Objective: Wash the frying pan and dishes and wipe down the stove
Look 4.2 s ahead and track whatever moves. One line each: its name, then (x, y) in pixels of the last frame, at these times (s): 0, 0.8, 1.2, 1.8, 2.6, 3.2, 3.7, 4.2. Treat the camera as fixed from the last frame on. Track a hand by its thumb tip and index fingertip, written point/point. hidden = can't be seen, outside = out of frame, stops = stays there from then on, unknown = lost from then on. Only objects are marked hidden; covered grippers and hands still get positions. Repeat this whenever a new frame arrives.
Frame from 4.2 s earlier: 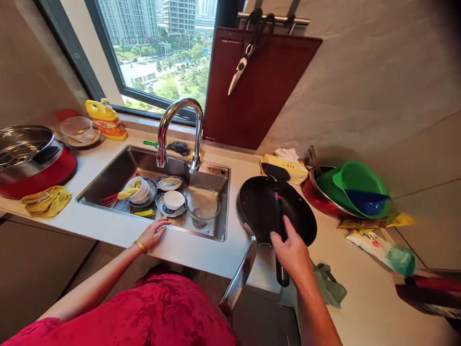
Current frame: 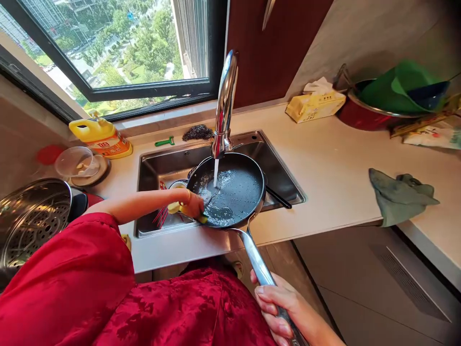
black frying pan with steel handle: (225, 190) (231, 194) (226, 203) (226, 202) (225, 201) (225, 201) (227, 202) (233, 199)
green and yellow sponge: (201, 217) (213, 186) (253, 195) (240, 202) (220, 213) (245, 199) (201, 215) (245, 180)
left hand: (196, 210)/(196, 211) (209, 192)/(207, 187) (250, 197)/(251, 190) unknown
right hand: (255, 285)/(251, 278) (261, 286)/(256, 280) (265, 305)/(257, 297) (271, 305)/(261, 297) (270, 295)/(256, 287) (267, 302)/(256, 292) (267, 305)/(256, 294) (268, 299)/(254, 288)

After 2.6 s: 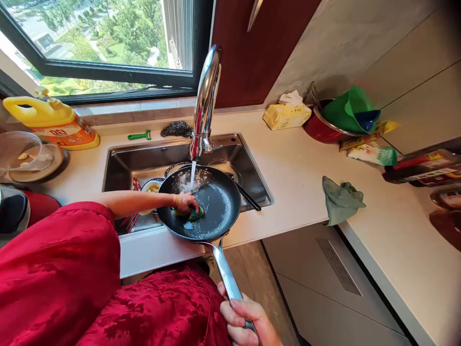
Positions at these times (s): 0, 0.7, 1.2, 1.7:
green and yellow sponge: (195, 212) (220, 198) (176, 215) (222, 179)
left hand: (191, 212)/(197, 214) (217, 199)/(222, 195) (173, 211)/(176, 214) (220, 180)/(221, 175)
right hand: (234, 299)/(222, 290) (230, 306)/(222, 295) (230, 309)/(222, 297) (232, 302)/(221, 290)

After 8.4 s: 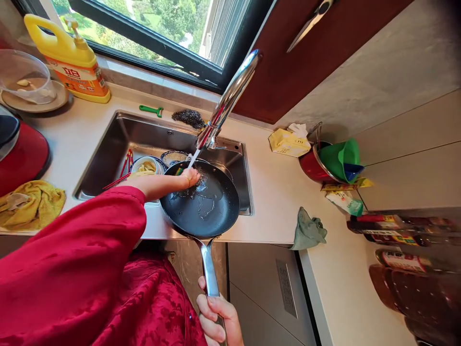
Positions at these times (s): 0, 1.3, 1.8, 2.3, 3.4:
black frying pan with steel handle: (200, 199) (203, 201) (203, 200) (207, 205) (203, 210)
green and yellow sponge: (196, 183) hidden (216, 217) (204, 182) (193, 169)
right hand: (211, 297)/(202, 285) (213, 285)/(206, 280) (213, 284)/(206, 277) (221, 290)/(210, 281) (218, 285)/(211, 275)

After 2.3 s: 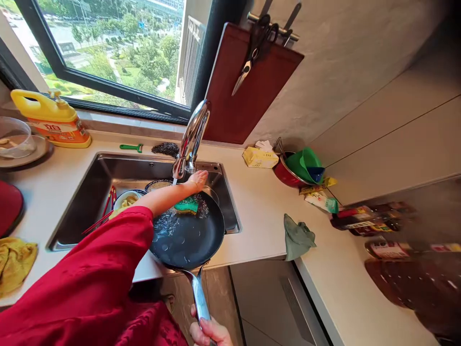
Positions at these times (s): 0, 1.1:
green and yellow sponge: (187, 206) (173, 195)
left hand: (203, 185)/(210, 178) (169, 204)/(175, 197)

